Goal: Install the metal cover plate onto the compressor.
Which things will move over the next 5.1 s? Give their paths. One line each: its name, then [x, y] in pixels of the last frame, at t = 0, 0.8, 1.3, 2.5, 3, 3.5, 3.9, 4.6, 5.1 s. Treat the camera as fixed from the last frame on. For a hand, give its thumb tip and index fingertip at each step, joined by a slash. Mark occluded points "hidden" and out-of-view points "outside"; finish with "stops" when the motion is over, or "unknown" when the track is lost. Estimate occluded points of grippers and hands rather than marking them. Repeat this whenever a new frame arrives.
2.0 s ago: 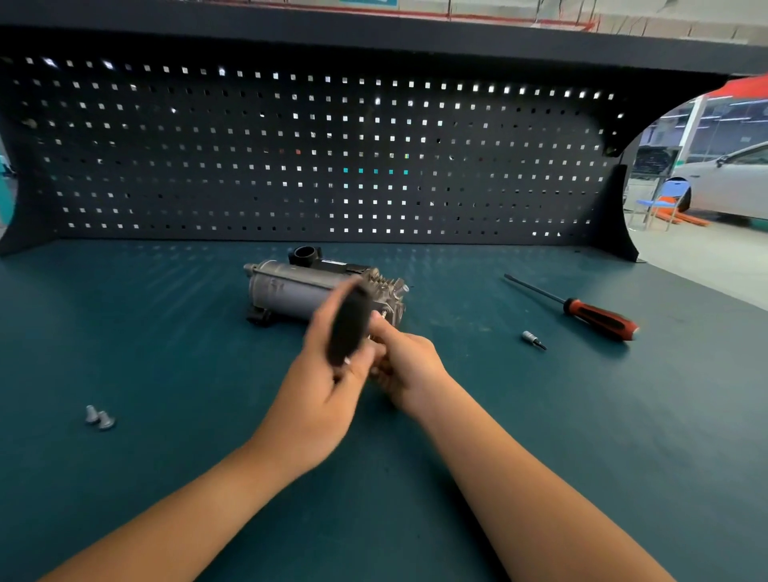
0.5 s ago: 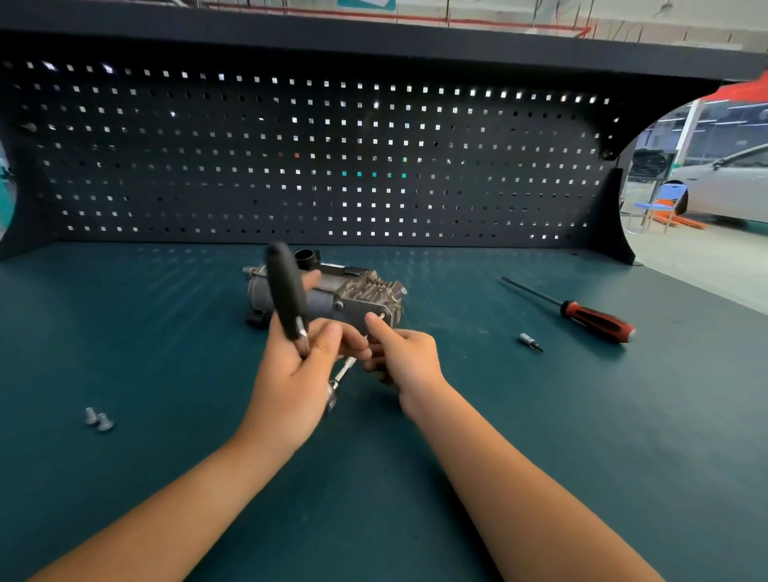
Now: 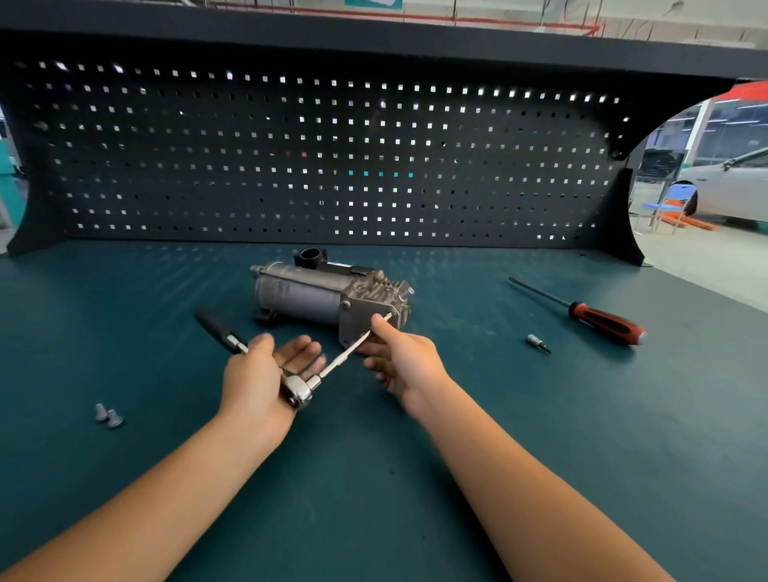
ratchet wrench with black handle and extension: [274, 374] [321, 342] [279, 359] [282, 333] [270, 335] [283, 358] [293, 335] [297, 355] [300, 349]
left hand: [266, 332]/[277, 332] [359, 319]/[368, 300] [271, 307]/[277, 300] [304, 302]/[312, 295] [287, 307]/[297, 293] [289, 311]/[298, 311] [322, 305]/[325, 295] [366, 358]/[368, 342] [369, 358]/[372, 338]
right hand: [367, 318]/[364, 339] [363, 320]/[360, 347] [365, 314]/[361, 341] [366, 315]/[369, 344] [369, 313]/[353, 348] [367, 311]/[359, 333] [378, 305]/[364, 325] [418, 300]/[409, 335] [403, 337]/[387, 302]

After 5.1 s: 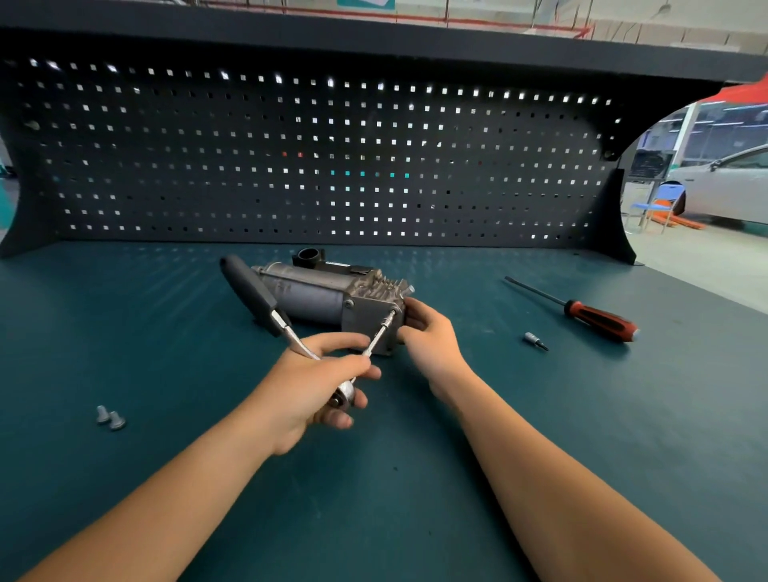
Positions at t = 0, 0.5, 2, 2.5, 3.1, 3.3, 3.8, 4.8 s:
ratchet wrench with black handle and extension: [302, 348] [320, 343] [225, 314] [244, 312] [221, 329] [291, 345] [327, 384] [274, 343]
left hand: [371, 356]/[374, 336] [341, 369]/[391, 325] [266, 352]/[303, 331] [271, 344]/[299, 321] [274, 347]/[305, 323] [294, 352]/[334, 331] [314, 355]/[326, 317] [312, 339]/[347, 323]
right hand: [403, 336]/[387, 302] [384, 325]/[394, 303] [390, 318]/[395, 302] [391, 318]/[397, 300] [391, 319]/[397, 303] [390, 320]/[397, 304] [319, 309]/[323, 340] [322, 312]/[320, 334]

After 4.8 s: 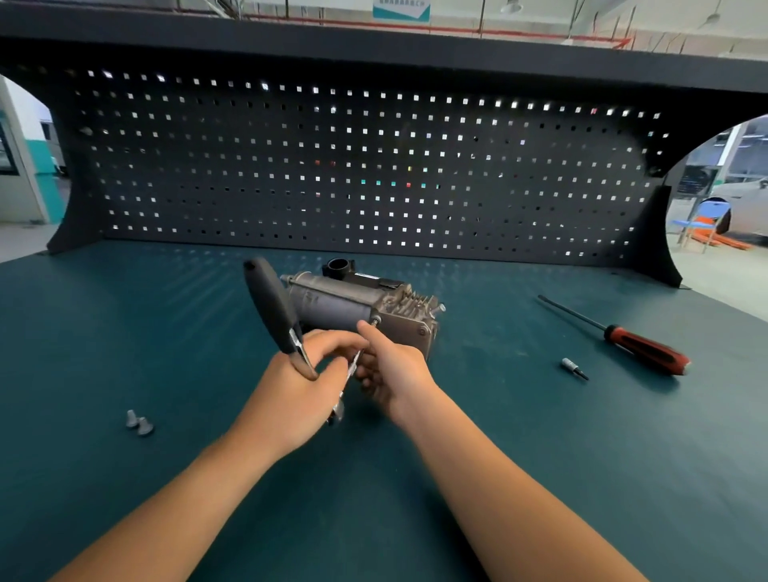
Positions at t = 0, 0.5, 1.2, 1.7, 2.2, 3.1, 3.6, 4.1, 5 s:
ratchet wrench with black handle and extension: [302, 358] [324, 328] [310, 335] [273, 340] [256, 362] [262, 384] [343, 346] [269, 347] [291, 326]
left hand: [342, 356]/[379, 343] [369, 329]/[360, 318] [332, 330]/[358, 342] [308, 312]/[329, 303] [280, 344]/[288, 333] [285, 354]/[291, 344] [331, 343]/[351, 322] [299, 319]/[317, 309] [316, 323]/[337, 320]

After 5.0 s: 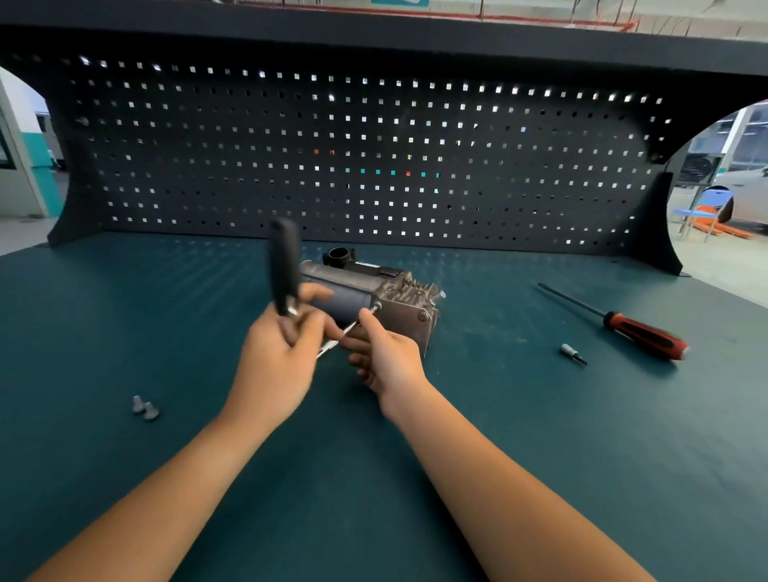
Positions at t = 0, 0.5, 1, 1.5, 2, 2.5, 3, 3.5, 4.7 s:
ratchet wrench with black handle and extension: [293, 312] [302, 327] [256, 350] [383, 400] [262, 362] [307, 329] [292, 337] [265, 351] [259, 337]
left hand: [317, 308]/[338, 305] [334, 320]/[353, 295] [285, 333]/[292, 317] [347, 389]/[405, 363] [289, 333]/[299, 325] [324, 319]/[347, 304] [327, 318]/[343, 280] [300, 336]/[306, 315] [287, 328]/[273, 297]

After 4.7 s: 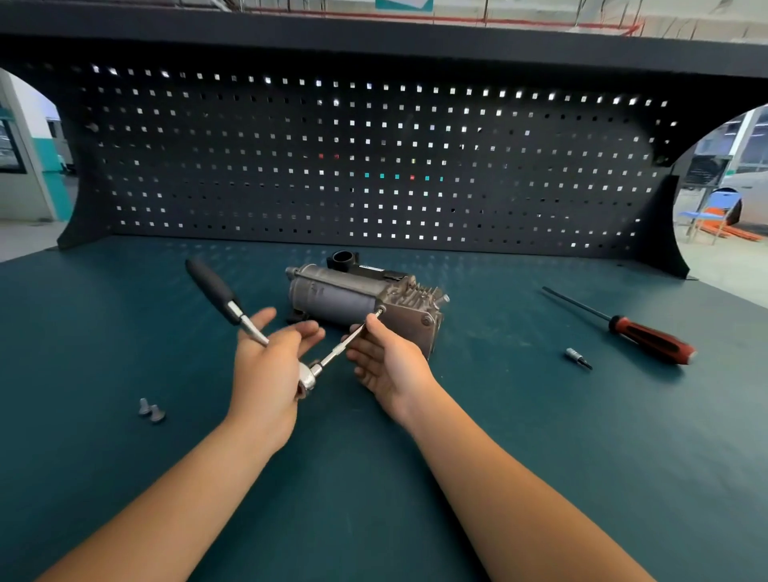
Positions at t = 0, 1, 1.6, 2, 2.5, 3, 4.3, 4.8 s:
ratchet wrench with black handle and extension: [264, 341] [265, 367] [372, 349] [267, 328] [269, 338] [288, 337] [275, 339] [280, 340]
left hand: [291, 331]/[278, 301] [282, 342]/[290, 341] [362, 358]/[408, 321] [281, 288]/[301, 294] [331, 340]/[340, 325] [325, 366]/[362, 344] [330, 368]/[360, 340] [300, 370]/[328, 357]
right hand: [362, 318]/[347, 330] [356, 314]/[344, 327] [360, 317]/[355, 327] [353, 314]/[346, 332] [357, 310]/[344, 330] [361, 315]/[347, 333] [378, 311]/[365, 337] [475, 297]/[467, 310]

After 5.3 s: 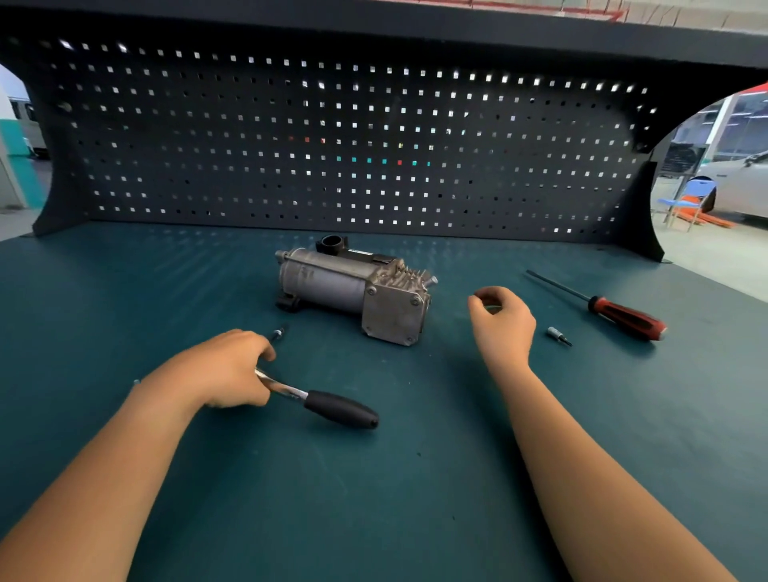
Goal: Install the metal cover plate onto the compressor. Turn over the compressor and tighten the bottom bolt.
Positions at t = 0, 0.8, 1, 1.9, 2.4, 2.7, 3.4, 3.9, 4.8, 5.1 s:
ratchet wrench with black handle and extension: [288, 391] [251, 390] [251, 393] [216, 386] stops
gray metal compressor: [355, 289] [355, 289] [355, 289] [355, 290] [360, 301] [354, 313] [353, 318] [353, 319] [453, 269] [475, 275]
left hand: [261, 389]/[276, 350] [225, 401]/[227, 394] [218, 399]/[227, 395] [315, 350]/[301, 334] [334, 333]/[351, 337] [363, 380]/[342, 318] [334, 395]/[320, 316] [333, 394]/[331, 312] [384, 326]/[430, 260] [417, 312]/[457, 217]
right hand: [476, 295]/[472, 293] [523, 301]/[527, 289] [538, 322]/[542, 311] [377, 330]/[410, 293] [389, 334]/[386, 319] [397, 309]/[380, 300] [341, 253]/[357, 241] [313, 276]/[329, 270] [476, 196]/[478, 203] [525, 208]/[523, 222]

